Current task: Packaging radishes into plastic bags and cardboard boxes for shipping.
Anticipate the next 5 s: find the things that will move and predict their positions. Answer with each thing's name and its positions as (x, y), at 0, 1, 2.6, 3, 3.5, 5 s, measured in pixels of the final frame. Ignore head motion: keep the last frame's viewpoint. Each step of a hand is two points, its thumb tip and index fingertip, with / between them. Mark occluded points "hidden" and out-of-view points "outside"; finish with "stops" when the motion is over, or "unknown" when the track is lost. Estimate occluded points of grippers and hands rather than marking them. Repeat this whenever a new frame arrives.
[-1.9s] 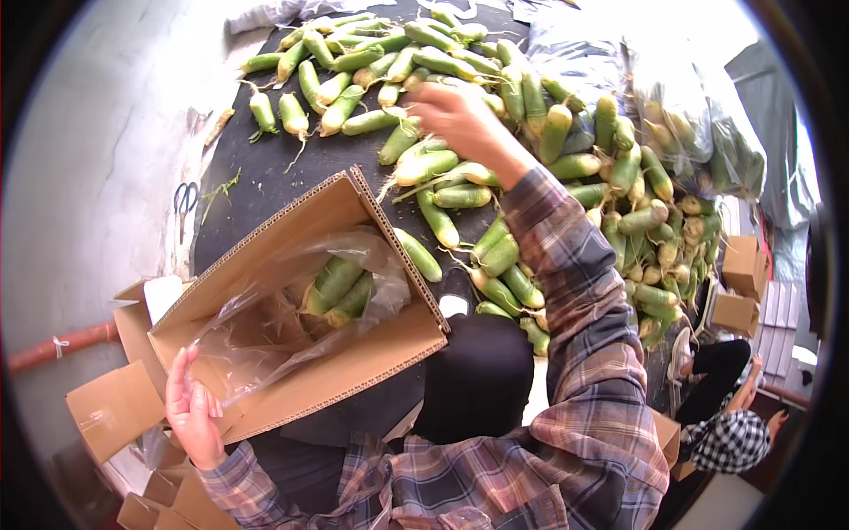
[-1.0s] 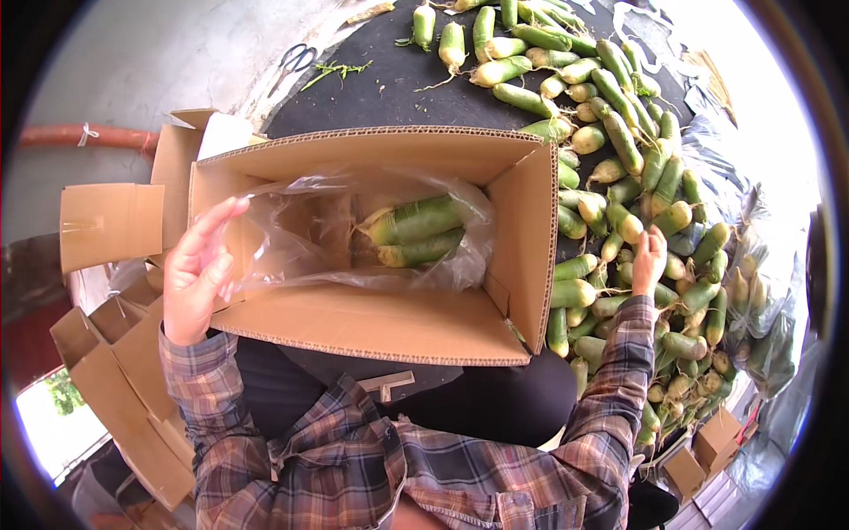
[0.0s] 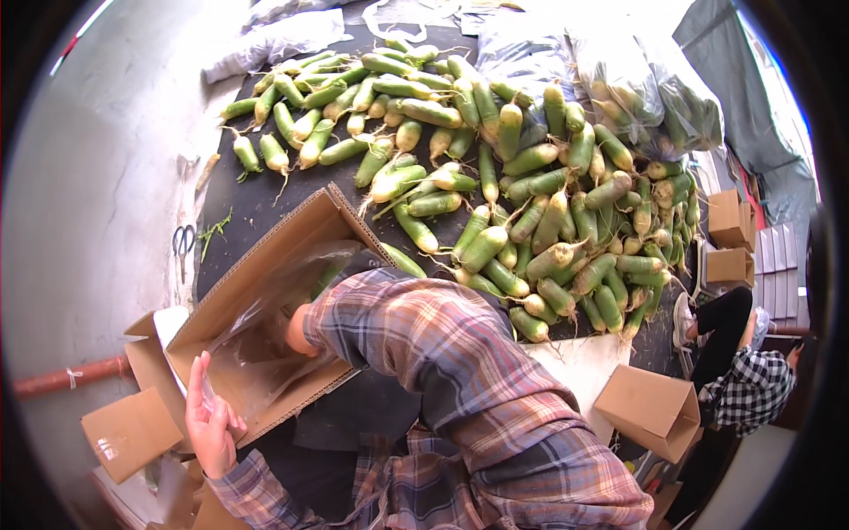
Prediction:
large open cardboard box: (272, 311) (300, 330) (299, 316) (272, 337) (259, 342) (293, 335)
clear plastic liner bag: (272, 325) (276, 343) (292, 323) (263, 358) (256, 360) (281, 365)
green radish: (336, 270) (344, 323) (344, 323) (344, 323) (344, 323) hidden
green radish: (531, 159) (531, 162) (469, 127) (274, 323) (354, 294) hidden
left hand: (222, 400)/(197, 359) (201, 395)/(178, 365) (219, 388)/(196, 350) (232, 408)/(211, 358) (234, 412)/(214, 362) (163, 414)/(153, 394)
right hand: (307, 353)/(316, 337) (540, 151)/(544, 156) (530, 68)/(490, 74) (249, 313)/(256, 305) (364, 294)/(354, 273) (565, 155)/(584, 163)

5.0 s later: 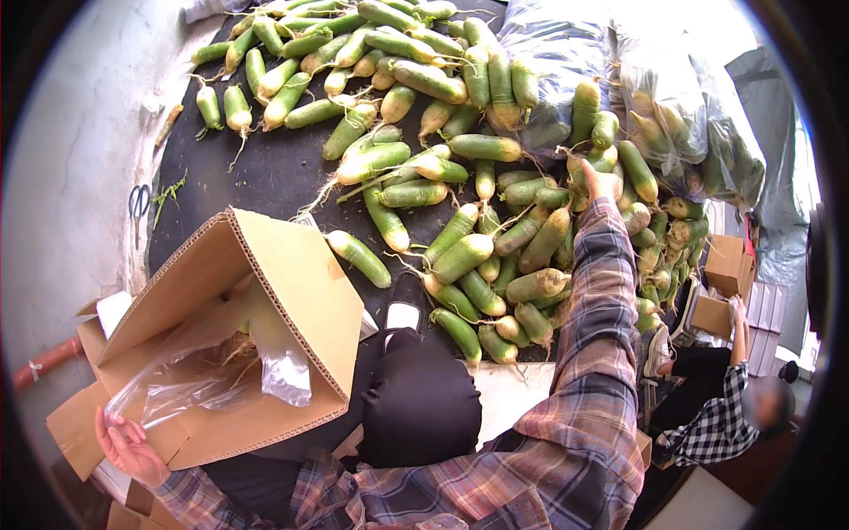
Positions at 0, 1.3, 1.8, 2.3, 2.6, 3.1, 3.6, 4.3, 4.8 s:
large open cardboard box: (232, 338) (199, 358) (216, 344) (231, 329) (230, 332) (221, 334) (213, 386) (196, 373) (209, 353)
clear plastic liner bag: (219, 371) (191, 389) (210, 363) (208, 353) (207, 349) (213, 349) (187, 413) (184, 388) (193, 379)
green radish: (581, 183) (211, 333) (238, 296) stops
green radish: hidden hidden (588, 249) (588, 249) (586, 241) (563, 264) (121, 452) (260, 368) (277, 357)
left hand: (109, 428)/(98, 405) (158, 439)/(112, 384) (150, 431)/(109, 383) (138, 421)/(102, 383) (134, 419)/(100, 384) (145, 427)/(106, 379) (154, 429)/(119, 380) (149, 429)/(110, 379) (144, 439)/(104, 390)
right hand: (580, 162)/(600, 176) (239, 344)/(235, 312) (234, 307)/(226, 273) (593, 251)/(611, 254) (575, 245)/(593, 254) (588, 266)/(571, 260) (214, 426)/(170, 349) (308, 338)/(301, 304) (284, 374)/(295, 358)

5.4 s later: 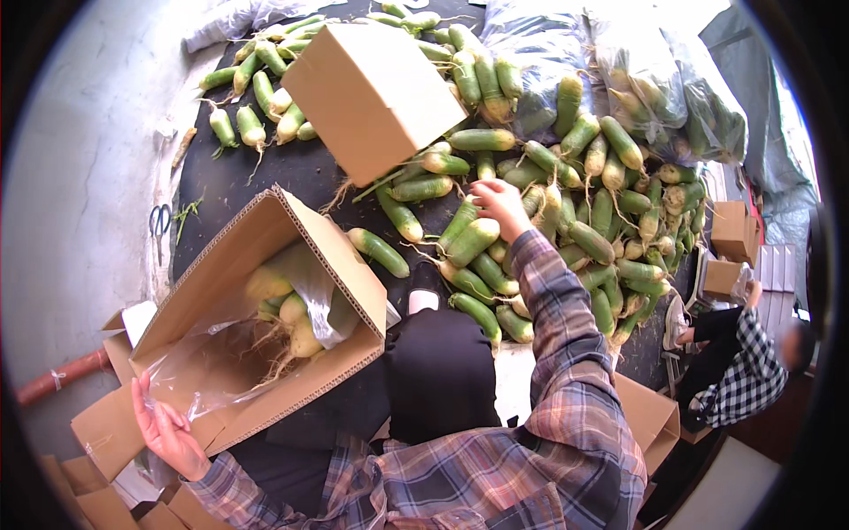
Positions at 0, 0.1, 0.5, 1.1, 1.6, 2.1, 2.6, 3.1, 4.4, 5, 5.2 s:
large open cardboard box: (259, 318) (259, 319) (271, 344) (270, 339) (242, 345) (250, 325) (264, 324) (261, 322) (241, 337) (232, 337) (238, 325)
clear plastic liner bag: (245, 338) (246, 336) (249, 360) (251, 353) (203, 383) (238, 352) (244, 341) (244, 345) (241, 357) (222, 358) (219, 362)
green radish: (482, 139) (482, 139) (483, 146) (475, 120) (206, 361) (294, 307) stops
green radish: hidden hidden hidden hidden hidden hidden hidden hidden (452, 176) (263, 347) (265, 348)
left hand: (157, 404)/(134, 378) (154, 405)/(132, 379) (148, 420)/(128, 399) (167, 414)/(136, 384) (192, 422)/(152, 379) (183, 425)/(148, 385) (170, 421)/(138, 386) (168, 422)/(139, 390) (187, 414)/(154, 374) (199, 418)/(161, 370) (190, 425)/(157, 383)
right hand: (476, 186)/(475, 184) (491, 177)/(490, 174) (501, 132)/(504, 146) (491, 109)/(497, 100) (238, 386)/(182, 323) (321, 310)/(294, 277) (503, 283)/(504, 279) (428, 211)/(427, 204) (650, 89)/(603, 66) (261, 347)/(262, 340) (267, 360)/(265, 352)

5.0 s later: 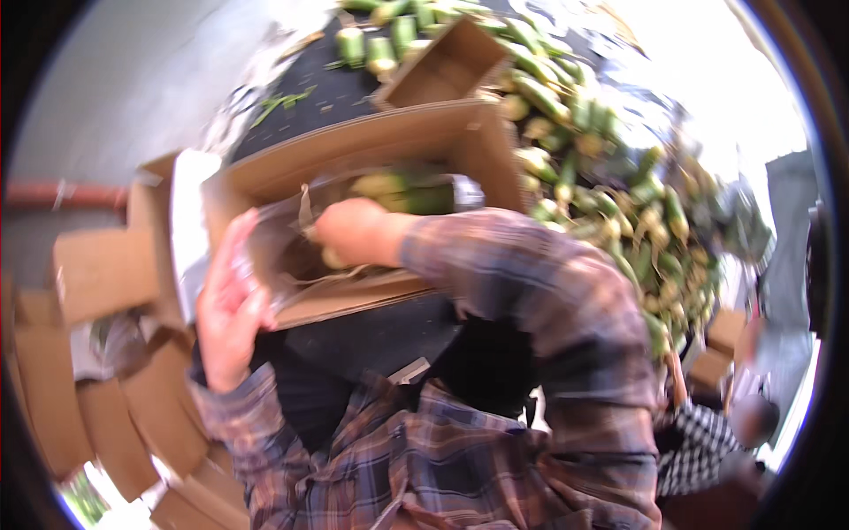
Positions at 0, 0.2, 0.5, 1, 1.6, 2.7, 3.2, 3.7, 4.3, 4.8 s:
large open cardboard box: (358, 212) (356, 207) (364, 197) (355, 221) (349, 214) (350, 217) (345, 223) (363, 226) (355, 225) (364, 211)
clear plastic liner bag: (332, 232) (314, 239) (307, 217) (331, 231) (323, 229) (321, 234) (318, 238) (335, 239) (339, 237) (322, 238)
green radish: (568, 257) (568, 257) (568, 257) (568, 257) (569, 260) (536, 184) stops
plump green radish: (532, 236) (532, 236) (532, 236) (532, 236) (532, 236) (532, 236) (532, 236) (517, 226) (556, 190) (307, 210)
left hand: (261, 293)/(237, 220) (243, 299)/(221, 235) (234, 290)/(213, 233) (213, 280)/(195, 226) (201, 281)/(182, 233) (205, 280)/(184, 232) (209, 283)/(183, 234) (223, 289)/(196, 239) (255, 295)/(223, 228) (246, 292)/(219, 228)
right hand: (336, 251)/(337, 245) (339, 265)/(334, 259) (443, 290)/(438, 277) (526, 340)/(523, 339) (578, 228)/(580, 229) (607, 222)/(611, 220) (542, 241)/(541, 240) (543, 212)/(538, 214) (684, 155)/(652, 133) (308, 227)/(307, 224)

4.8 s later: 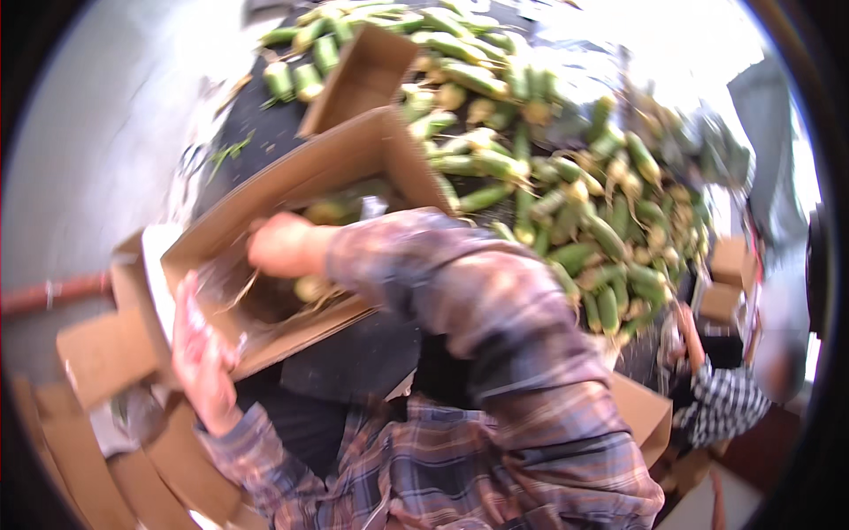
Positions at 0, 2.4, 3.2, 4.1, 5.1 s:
large open cardboard box: (305, 238) (309, 251) (301, 261) (311, 243) (304, 239)
clear plastic liner bag: (272, 272) (281, 267) (268, 279) (301, 264) (290, 254)
green radish: (500, 166) (500, 166) (491, 172) (519, 199) hidden
left hand: (214, 333)/(183, 282) (178, 330)/(157, 295) (172, 334)/(150, 303) (194, 331)/(170, 291) (220, 339)/(191, 286)
right hand: (272, 261)/(272, 258) (459, 219)/(462, 217) (515, 190)/(517, 180) (537, 194)/(539, 201) (288, 319)/(287, 309)

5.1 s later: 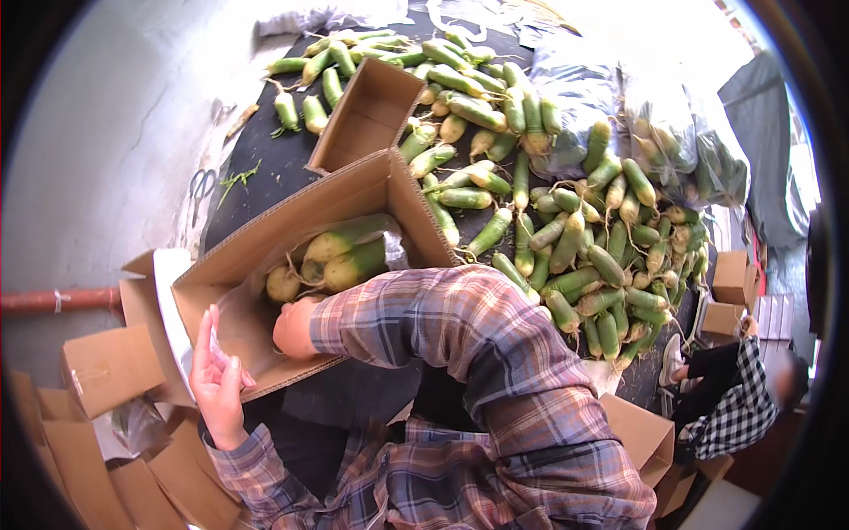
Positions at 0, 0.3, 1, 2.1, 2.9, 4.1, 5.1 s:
large open cardboard box: (312, 272) (305, 259) (321, 287) (320, 299) (320, 299) (290, 308) (302, 298)
clear plastic liner bag: (299, 285) (299, 275) (281, 308) (272, 318) (269, 324) (288, 317) (295, 315)
green radish: (550, 115) (550, 115) (552, 118) (513, 202) (512, 196) (309, 264) (255, 334)
left hand: (231, 362)/(204, 311) (222, 360)/(198, 317) (195, 365)/(174, 337) (192, 366)/(167, 338) (186, 364)/(164, 338) (239, 364)/(200, 318) (247, 333)/(237, 305)
right hand: (295, 345)/(294, 337) (293, 352)/(288, 340) (554, 144)/(559, 151) (507, 228)/(518, 227) (509, 171)/(522, 164) (408, 176)/(365, 179) (337, 227)/(329, 211)

